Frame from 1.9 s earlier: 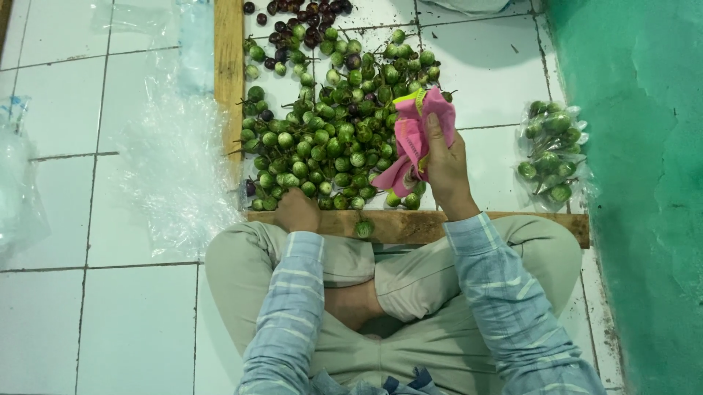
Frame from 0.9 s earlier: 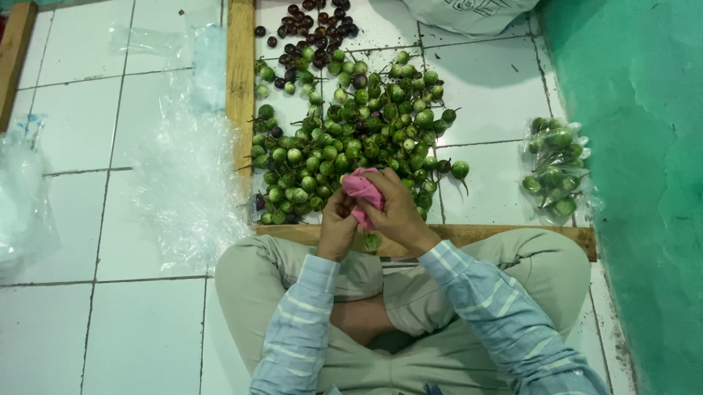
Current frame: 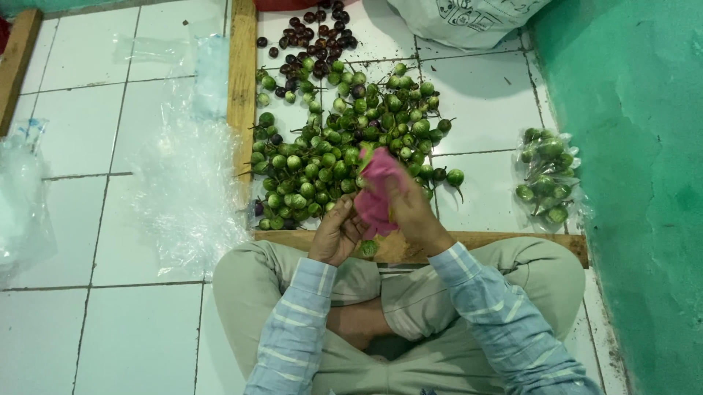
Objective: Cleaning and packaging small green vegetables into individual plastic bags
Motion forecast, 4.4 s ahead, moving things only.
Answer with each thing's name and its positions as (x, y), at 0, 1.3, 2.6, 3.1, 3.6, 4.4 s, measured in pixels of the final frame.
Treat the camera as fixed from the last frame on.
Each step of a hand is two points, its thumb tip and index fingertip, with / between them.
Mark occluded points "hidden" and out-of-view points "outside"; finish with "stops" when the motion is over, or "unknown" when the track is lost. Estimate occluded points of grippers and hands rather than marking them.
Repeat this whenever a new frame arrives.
pink cloth with yellow trim: (379, 189) (373, 191) (355, 203) (406, 173) (423, 166) (411, 167)
left hand: (352, 202)/(357, 200) (356, 208)/(355, 208) (353, 212)/(357, 214) (356, 246)/(343, 242) (353, 248)/(342, 244) (314, 200)/(296, 191)
right hand: (384, 171)/(369, 162) (371, 181)/(365, 181) (353, 214)/(362, 202) (394, 169)/(400, 169) (415, 155)/(419, 160) (415, 151)/(409, 159)

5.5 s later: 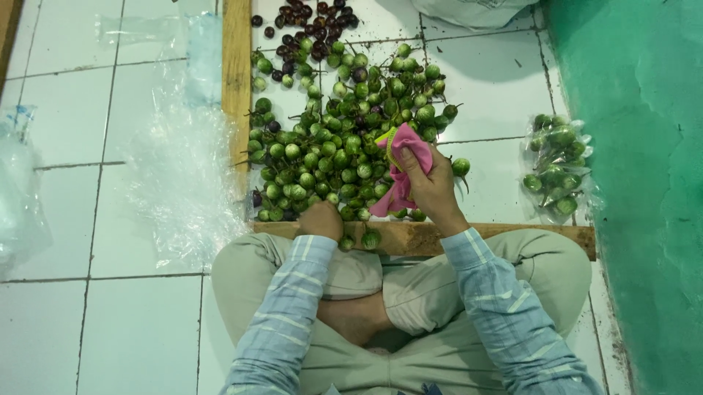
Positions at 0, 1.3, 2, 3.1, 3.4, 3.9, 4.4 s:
pink cloth with yellow trim: (403, 160) (379, 173) (372, 173) (388, 167) (356, 193) (367, 183) (364, 184)
left hand: (329, 212)/(323, 214) (365, 197)/(356, 184) (366, 194)/(360, 186) (356, 186)/(355, 184) (351, 192)/(355, 193) (354, 189)/(361, 189) (363, 193)/(354, 177)
right hand: (403, 144)/(400, 160) (359, 166)/(360, 169) (361, 177)/(374, 182) (383, 169)/(379, 157) (350, 206)/(357, 180) (364, 194)/(369, 182) (363, 186)/(364, 166)

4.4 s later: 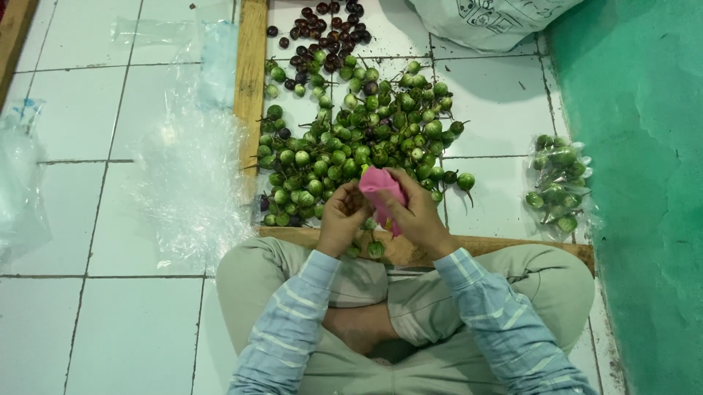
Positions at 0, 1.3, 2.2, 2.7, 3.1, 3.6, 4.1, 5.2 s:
pink cloth with yellow trim: (380, 193) (374, 195) (394, 185) (381, 201) (379, 198) (379, 197) (414, 177) (383, 185)
small round green eggplant: hidden hidden (369, 192) hidden hidden hidden (373, 225) hidden
left hand: (376, 203)/(367, 187) (359, 196)/(370, 188) (361, 194)/(365, 182) (363, 202)/(367, 194) (362, 198)/(367, 192) (376, 206)/(376, 201) (389, 222)/(385, 214) (391, 244)/(393, 241)
right hand: (379, 195)/(380, 176) (375, 201)/(373, 190) (392, 181)/(385, 180) (375, 198)/(374, 192) (371, 208)/(375, 183) (368, 207)/(378, 181) (412, 169)/(411, 169) (390, 210)/(396, 178)

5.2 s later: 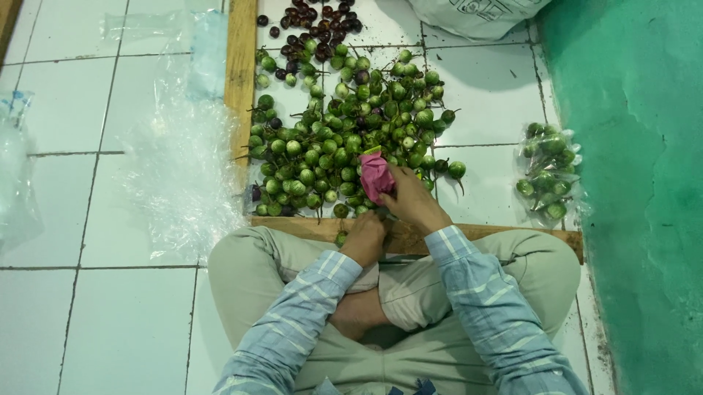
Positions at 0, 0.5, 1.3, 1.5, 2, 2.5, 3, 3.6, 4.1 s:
small clear plastic bag: hidden hidden hidden (220, 220) (198, 194) (297, 171) (329, 156) (333, 175) (345, 169)
left hand: (384, 233)/(385, 229) (354, 221)/(350, 207) (218, 227)/(205, 227) (208, 222)/(210, 221) (181, 195)/(172, 194) (298, 183)/(307, 183) (327, 183)/(330, 181) (329, 193)/(318, 179) (346, 176)/(346, 184)
right hand: (382, 198)/(387, 166) (359, 191)/(359, 174) (223, 220)/(229, 203) (228, 214)/(232, 192) (223, 186)/(226, 183) (325, 172)/(325, 179) (357, 180)/(352, 176) (339, 197)/(342, 176) (356, 180)/(370, 153)

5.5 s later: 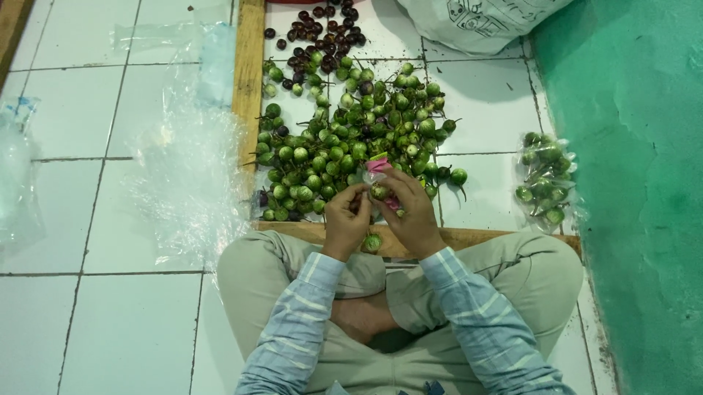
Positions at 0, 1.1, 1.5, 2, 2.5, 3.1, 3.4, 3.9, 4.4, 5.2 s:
small round green eggplant: (371, 242) (371, 242) (371, 243) (375, 239) (380, 213) hidden hidden hidden hidden hidden
small round green eggplant: (350, 244) (350, 244) (350, 244) (350, 244) hidden hidden hidden hidden (369, 241) hidden
small round green eggplant: (379, 191) (372, 210) (367, 205) (361, 202) hidden hidden hidden hidden hidden hidden
small clear plastic bag: (371, 184) (375, 205) (371, 201) (366, 199) (377, 199) (385, 204) (373, 200) (359, 196) (357, 199) (373, 202)
left hand: (363, 194)/(370, 186) (363, 198)/(366, 195) (355, 193)/(360, 190) (349, 193)/(354, 189) (366, 199)/(371, 195) (375, 201)/(380, 200) (360, 198)/(364, 194) (342, 190)/(348, 188) (341, 191)/(345, 188) (365, 207)/(370, 199)
right hand: (372, 199)/(378, 179) (388, 191)/(385, 182) (376, 252)/(372, 236) (378, 245)/(369, 234) (377, 222)/(373, 201) (389, 201)/(391, 201) (382, 194)/(381, 194) (356, 251)/(345, 246) (372, 249)/(359, 232) (372, 203)/(377, 205)

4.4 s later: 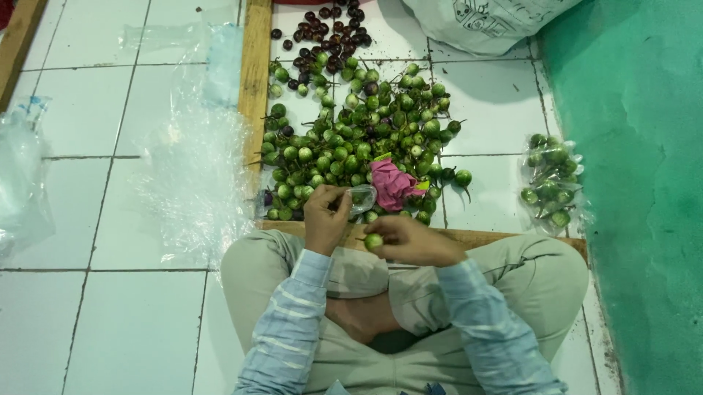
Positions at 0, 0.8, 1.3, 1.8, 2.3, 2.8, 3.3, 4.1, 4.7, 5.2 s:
small clear plastic bag: (361, 200) (378, 202) (370, 205) (375, 207) (382, 219) (389, 228) (374, 222) (398, 199) (379, 235) (413, 169)
left hand: (346, 191)/(350, 189) (369, 207)/(374, 199) (358, 200)/(363, 197) (371, 203)/(371, 198) (367, 216)/(377, 207) (367, 222)/(380, 208) (362, 210)/(371, 201) (391, 215)/(405, 223) (383, 245)/(382, 246) (393, 186)/(400, 175)
right hand: (376, 249)/(363, 232) (377, 203)/(382, 205) (378, 206)/(375, 198) (380, 217)/(376, 210) (397, 212)/(386, 201) (409, 227)/(395, 211) (389, 239)/(383, 232) (418, 186)/(416, 188) (386, 230)/(390, 244) (408, 201)/(409, 219)

